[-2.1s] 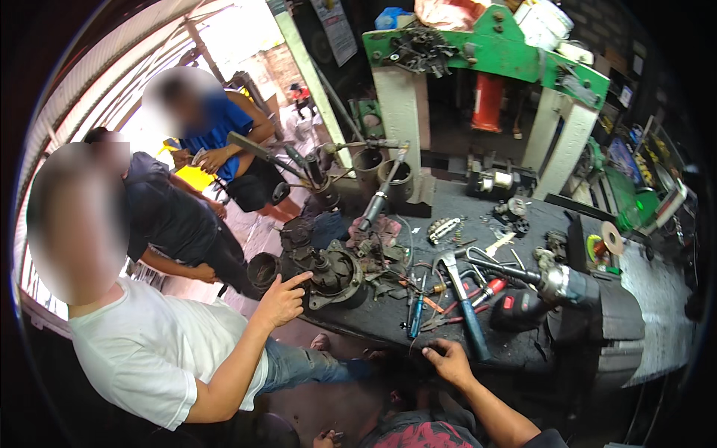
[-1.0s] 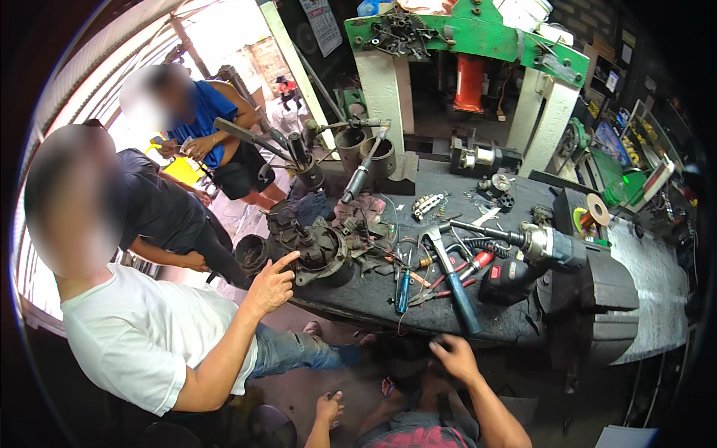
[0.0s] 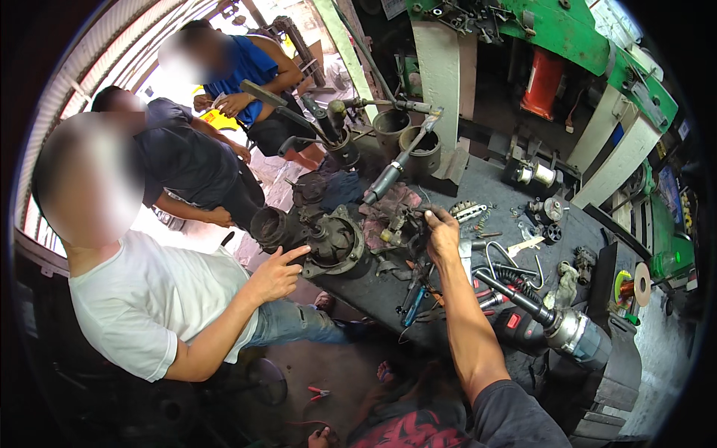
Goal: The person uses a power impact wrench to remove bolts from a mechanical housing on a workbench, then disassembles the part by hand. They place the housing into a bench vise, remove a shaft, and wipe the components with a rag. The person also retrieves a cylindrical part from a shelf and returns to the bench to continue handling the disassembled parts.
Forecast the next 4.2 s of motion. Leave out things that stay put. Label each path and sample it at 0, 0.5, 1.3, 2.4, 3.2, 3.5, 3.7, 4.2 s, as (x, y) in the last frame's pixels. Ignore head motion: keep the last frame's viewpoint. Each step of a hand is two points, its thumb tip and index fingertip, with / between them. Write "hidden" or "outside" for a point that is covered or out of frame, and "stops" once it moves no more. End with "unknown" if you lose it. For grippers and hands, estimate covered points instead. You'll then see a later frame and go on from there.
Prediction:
small dark metal motor part with wires: (408, 225) (421, 231) (430, 236) (392, 221) (398, 214) (392, 220) stops
left hand: (328, 428)/(332, 429) (330, 425)/(333, 428) (333, 429)/(333, 428) (335, 428)/(336, 431) (332, 422)/(332, 423) (327, 404)/(326, 404) (319, 365)/(342, 361) (341, 326)/(382, 326)
right hand: (425, 210)/(420, 205) (449, 215)/(446, 208) (453, 216)/(448, 212) (402, 203)/(399, 195) (405, 223)/(421, 204) (433, 280)/(432, 268) (464, 359)/(448, 349) outside

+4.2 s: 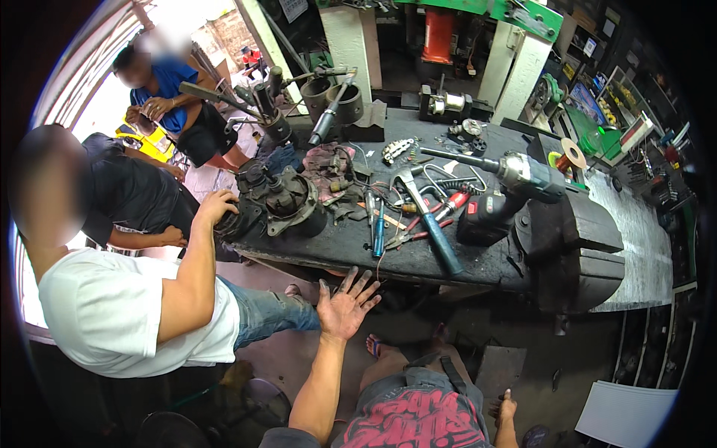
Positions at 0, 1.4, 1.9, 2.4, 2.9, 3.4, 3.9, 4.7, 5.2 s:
left hand: (318, 280)/(357, 269) (381, 303)/(372, 306) (443, 310)/(440, 309) (508, 357)/(500, 355) (536, 375)/(529, 369) (552, 369)/(543, 365) (583, 388)/(577, 381) outside outside
right hand: (509, 386)/(498, 395) (490, 408)/(475, 410) (435, 438)/(420, 438) outside outside outside outside outside outside

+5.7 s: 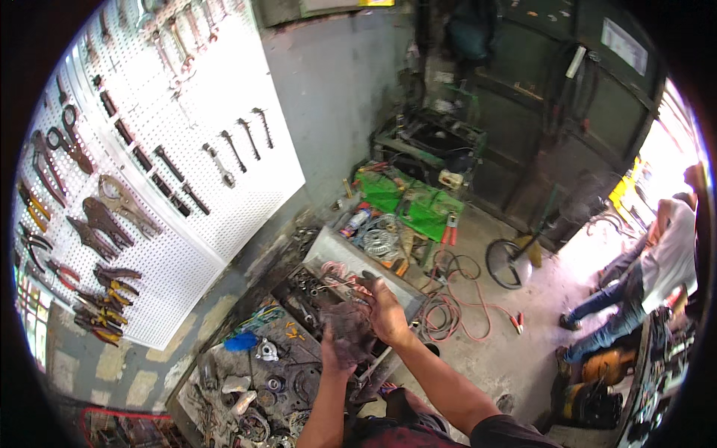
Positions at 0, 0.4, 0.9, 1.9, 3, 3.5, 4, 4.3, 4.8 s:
dirty grey-pink wiping rag: (350, 330) (373, 357) (412, 372) (553, 436) (597, 446) (605, 444) outside (587, 443) outside
left hand: (335, 318)/(351, 307) (372, 326)/(383, 332) (419, 358)/(426, 368) (551, 429)/(551, 427) (602, 437)/(595, 447) (610, 433)/(599, 447) outside/(593, 441) outside/(585, 438) outside/(584, 443)
right hand: (370, 288)/(357, 287) (430, 366)/(405, 345) (475, 425)/(441, 407) (544, 435)/(549, 432) (598, 440)/(592, 440) (611, 437)/(601, 437) (599, 438)/(596, 436) (590, 434)/(587, 435) (589, 444)/(580, 447)

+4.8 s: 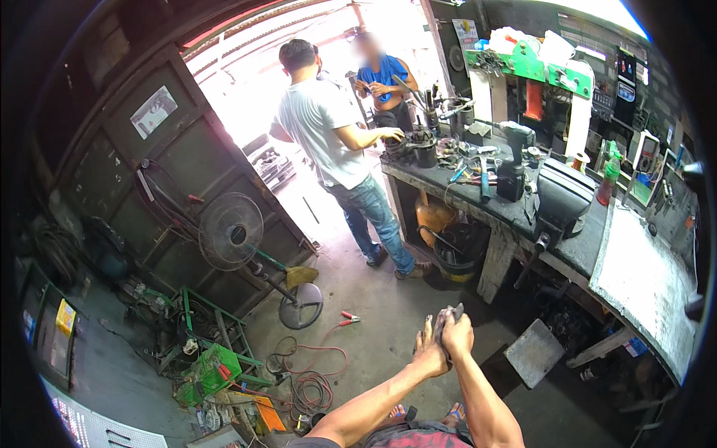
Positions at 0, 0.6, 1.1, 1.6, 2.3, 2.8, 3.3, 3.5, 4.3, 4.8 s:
dirty grey-pink wiping rag: (444, 328) (434, 334) (438, 331) (440, 332) (486, 322) (454, 316) (498, 331) (569, 268) (607, 237) (607, 237)
left hand: (450, 358)/(446, 316) (447, 336)/(448, 297) (417, 301)/(440, 290) (414, 313)/(438, 302) (450, 352)/(450, 326) (449, 331)/(460, 332) (425, 350)/(452, 350) (398, 336)/(421, 334) (435, 328)/(447, 330) (328, 341)/(341, 337)
right hand: (447, 314)/(454, 320) (443, 315)/(442, 316) (454, 313)/(452, 312) (455, 312)/(453, 310) (479, 309)/(475, 307) (457, 306)/(456, 301) (490, 326)/(501, 327) (557, 279)/(570, 265) (467, 335)/(455, 316) (534, 349)/(541, 342)

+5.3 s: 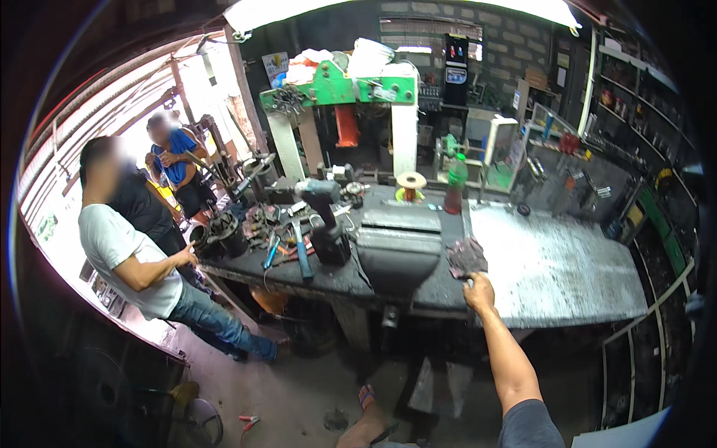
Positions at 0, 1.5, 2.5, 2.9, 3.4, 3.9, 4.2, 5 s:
dirty grey-pink wiping rag: (466, 259) (390, 222) stops
right hand: (465, 285)/(468, 277) (408, 381)/(408, 376) outside/(436, 443) outside outside outside outside outside

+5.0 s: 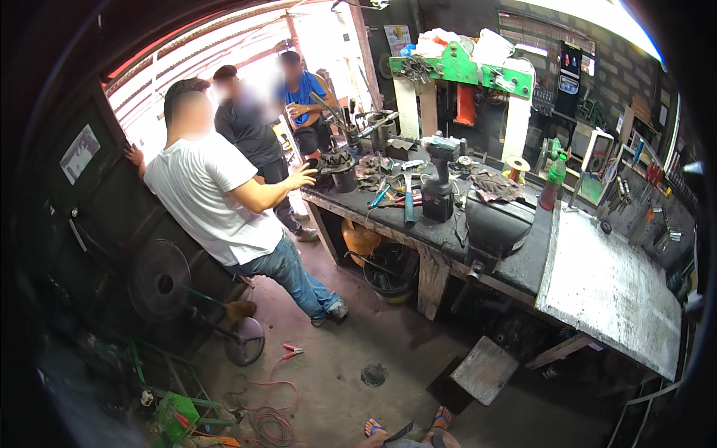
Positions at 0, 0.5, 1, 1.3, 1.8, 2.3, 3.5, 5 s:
left hand: outside (328, 447)/(328, 447) outside outside (377, 390)/(373, 392) (428, 279)/(426, 281) (439, 263)/(430, 261) (412, 269)/(407, 267)
right hand: outside (498, 429)/(497, 431) (500, 429)/(498, 431) (511, 424)/(509, 426) (502, 440)/(498, 440) outside (538, 391)/(534, 395) (525, 395)/(523, 405)

